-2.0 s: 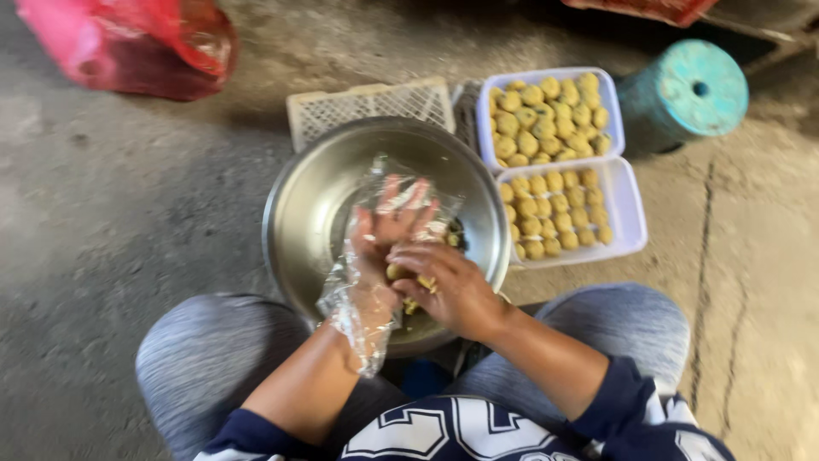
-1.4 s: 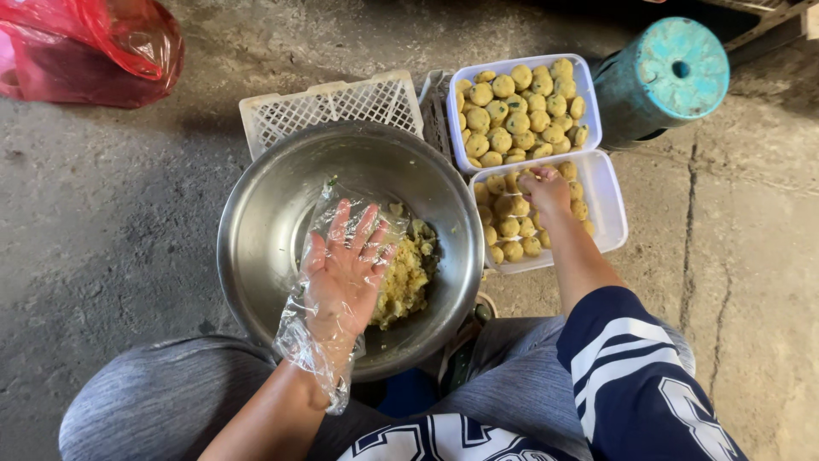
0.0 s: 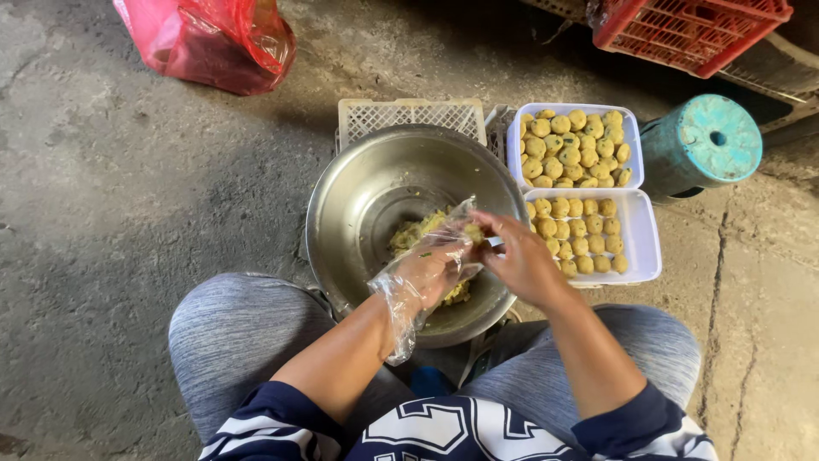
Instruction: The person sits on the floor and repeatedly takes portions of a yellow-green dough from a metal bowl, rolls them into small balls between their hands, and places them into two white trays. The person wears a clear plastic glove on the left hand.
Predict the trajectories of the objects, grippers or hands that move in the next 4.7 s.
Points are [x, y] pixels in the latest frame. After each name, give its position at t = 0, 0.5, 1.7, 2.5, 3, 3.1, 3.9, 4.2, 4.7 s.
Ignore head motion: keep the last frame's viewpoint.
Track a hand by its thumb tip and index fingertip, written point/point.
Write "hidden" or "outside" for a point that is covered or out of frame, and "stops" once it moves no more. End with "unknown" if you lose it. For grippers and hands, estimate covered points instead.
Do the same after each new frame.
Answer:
yellow dough ball: [473, 233] [475, 241] [539, 238] [532, 242] hidden hidden hidden hidden hidden
left hand: [466, 241]/[468, 225] [467, 239]/[466, 228] [467, 254]/[473, 237] [423, 216]/[460, 217] [435, 220]/[481, 228] [423, 229]/[462, 231] [424, 242]/[455, 217] [426, 231]/[454, 209] [394, 283]/[383, 230]
right hand: [484, 254]/[476, 208] [476, 254]/[472, 219] [562, 182]/[540, 225] [550, 186]/[536, 232] [547, 210]/[518, 251] [470, 259]/[446, 239] [403, 311]/[396, 251] [410, 292]/[398, 230] [411, 298]/[397, 246]

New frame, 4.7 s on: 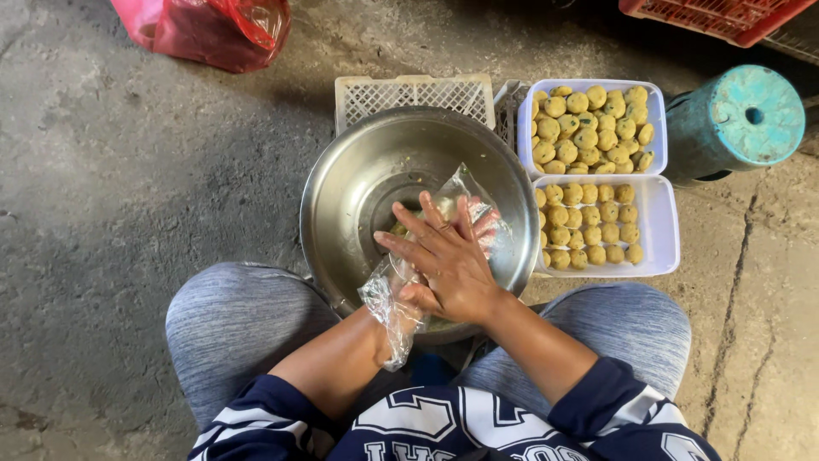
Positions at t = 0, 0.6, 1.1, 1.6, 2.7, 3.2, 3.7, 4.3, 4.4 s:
yellow dough ball: hidden [428, 255] [570, 187] [589, 216] hidden hidden hidden hidden hidden
yellow dough ball: hidden hidden hidden hidden [491, 223] [475, 240] [497, 216] [472, 231] [483, 224]
left hand: [389, 282]/[377, 226] [391, 193]/[448, 171] [386, 194]/[420, 178] [391, 191]/[421, 177] [451, 220]/[447, 203] [461, 229]/[456, 223] [453, 225]/[450, 222] stops
right hand: [406, 298]/[391, 243] [436, 260]/[432, 233] [557, 195]/[563, 180] [582, 208]/[590, 207] [484, 237]/[485, 216] [466, 247]/[465, 212] [491, 223]/[488, 198] [468, 237]/[463, 218] [473, 228]/[469, 212]

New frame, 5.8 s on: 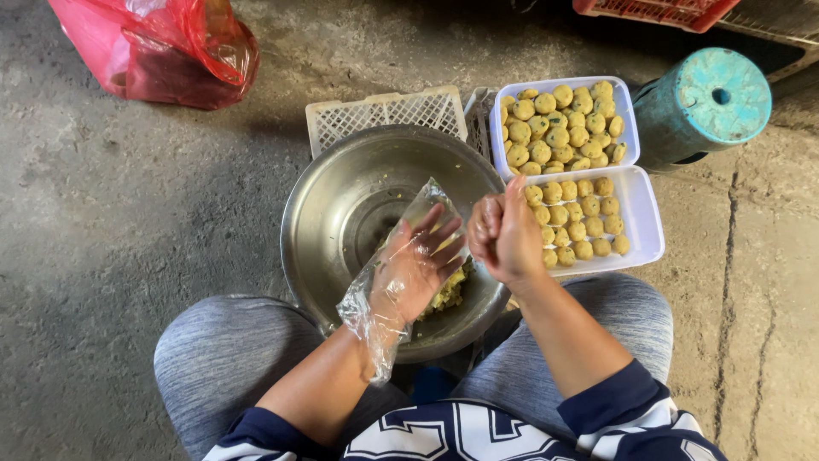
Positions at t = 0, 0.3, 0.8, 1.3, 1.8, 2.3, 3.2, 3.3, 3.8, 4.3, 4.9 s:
yellow dough ball: [495, 234] hidden hidden hidden hidden [409, 260] [560, 228] hidden hidden hidden hidden
left hand: [399, 219]/[436, 211] [390, 236]/[423, 202] [413, 229]/[442, 202] [411, 253]/[419, 212] [371, 322]/[357, 252] [372, 213]/[416, 187] [365, 208]/[395, 191] [366, 207]/[395, 188] [365, 209]/[382, 187] [431, 234]/[430, 221] [431, 226]/[431, 215]
right hand: [517, 188]/[493, 236] [394, 302]/[369, 245] [395, 265]/[392, 205] [389, 315]/[359, 261] [388, 325]/[373, 261] [415, 268]/[412, 239] [556, 229]/[564, 217] [558, 226]/[569, 212] [456, 278]/[434, 240] [464, 239]/[450, 229] [440, 257]/[434, 209]

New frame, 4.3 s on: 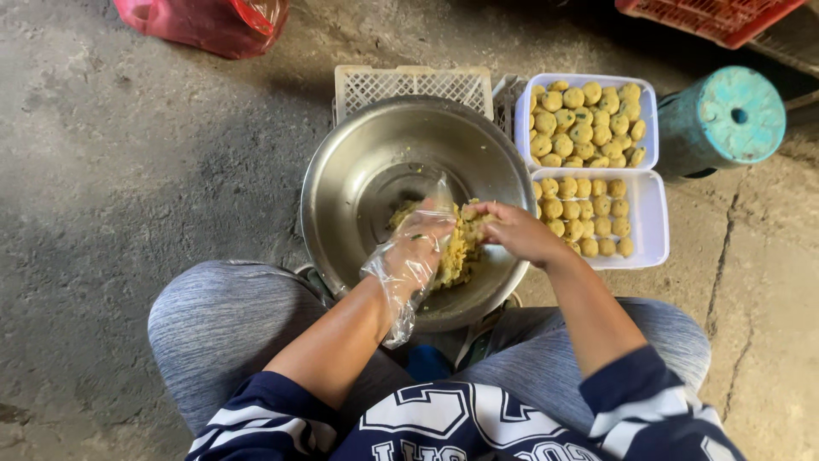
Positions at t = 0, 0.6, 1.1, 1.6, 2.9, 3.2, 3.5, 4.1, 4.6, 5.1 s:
yellow dough ball: [475, 218] [466, 217] [492, 205] [514, 211] [521, 201] hidden hidden hidden [432, 244] [507, 213]
left hand: [449, 215]/[447, 203] [451, 207]/[451, 196] [447, 209]/[447, 200] [452, 222]/[454, 208] [423, 197]/[455, 198] [441, 252]/[452, 184] [434, 211]/[455, 171] [431, 223]/[467, 179] [395, 186]/[447, 168] [413, 193]/[431, 191]
right hand: [480, 225]/[466, 214] [461, 239]/[462, 189] [483, 213]/[480, 197] [529, 164]/[518, 199] [541, 153]/[523, 197] [421, 274]/[404, 211] [419, 247]/[415, 186] [403, 287]/[388, 235] [441, 248]/[438, 215] [504, 225]/[495, 213]

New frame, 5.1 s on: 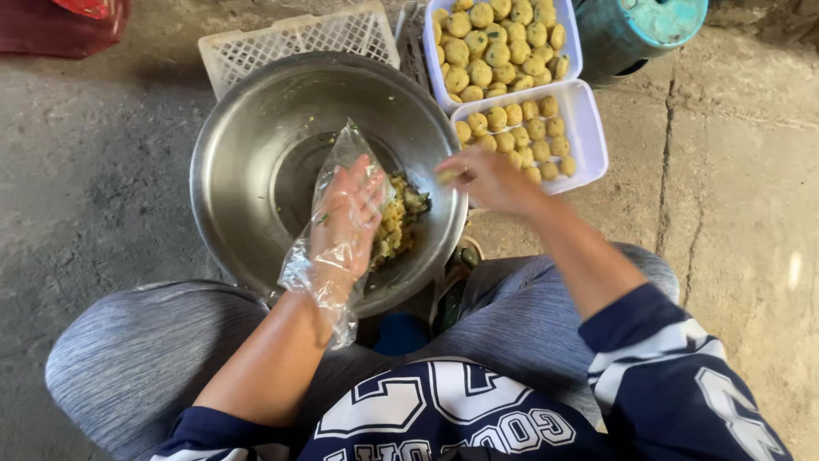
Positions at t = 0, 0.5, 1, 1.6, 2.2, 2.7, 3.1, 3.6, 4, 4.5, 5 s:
yellow dough ball: [450, 173] [539, 161] hidden hidden hidden hidden hidden hidden hidden hidden hidden
yellow dough ball: hidden hidden hidden [399, 195] [435, 167] [465, 182] hidden hidden hidden hidden [390, 223]
left hand: [341, 176]/[366, 166] [324, 162]/[352, 155] [316, 157]/[295, 135] [386, 187]/[383, 169] [373, 187]/[370, 175] [337, 166]/[349, 137] [364, 167]/[400, 161] [337, 186]/[395, 157] [368, 197]/[398, 170] [303, 272]/[302, 185] [324, 176]/[374, 149]
right hand: [449, 187]/[438, 176] [519, 176]/[534, 154] [427, 220]/[425, 205] [402, 199]/[386, 167] [439, 159]/[422, 152] [475, 139]/[448, 161] [441, 156]/[428, 183] [344, 263]/[317, 185] [340, 282]/[311, 221] [348, 306]/[317, 234] [409, 199]/[380, 172]

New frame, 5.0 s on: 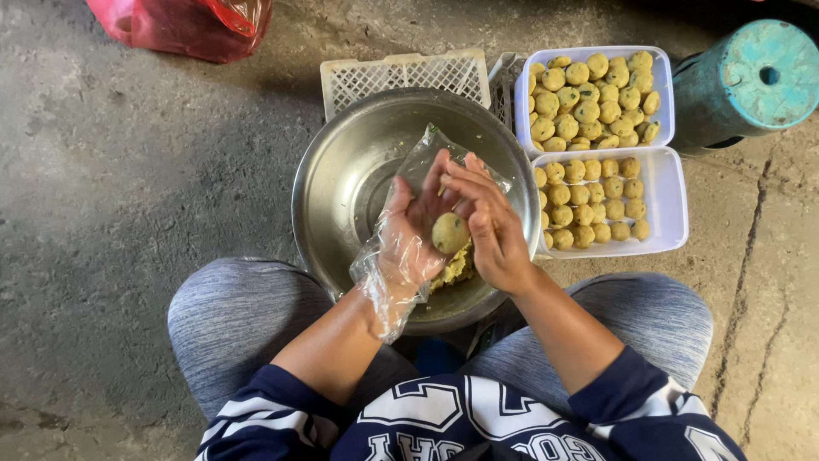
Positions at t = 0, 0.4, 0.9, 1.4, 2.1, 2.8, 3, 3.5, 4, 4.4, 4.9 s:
yellow dough ball: [449, 233] [429, 235] [609, 174] hidden hidden hidden hidden hidden hidden hidden hidden
yellow dough ball: hidden hidden hidden hidden [471, 207] [543, 196] [552, 199] [475, 211] [522, 186] [522, 203] hidden
left hand: [397, 181]/[447, 164] [377, 176]/[418, 152] [369, 178]/[407, 156] [369, 175]/[401, 158] [440, 191]/[454, 194] [415, 177]/[455, 172] [422, 177]/[453, 172] [443, 205]/[444, 197] [441, 198]/[456, 193] [423, 189]/[460, 177] [433, 201]/[474, 217]
right hand: [479, 210]/[454, 183] [437, 254]/[434, 223] [601, 170]/[616, 162] [569, 138]/[575, 137] [482, 205]/[473, 201] [569, 141]/[542, 166] [581, 137]/[552, 186] [453, 221]/[453, 200] [517, 183]/[507, 175] [584, 155]/[530, 189] [529, 182]/[495, 190]

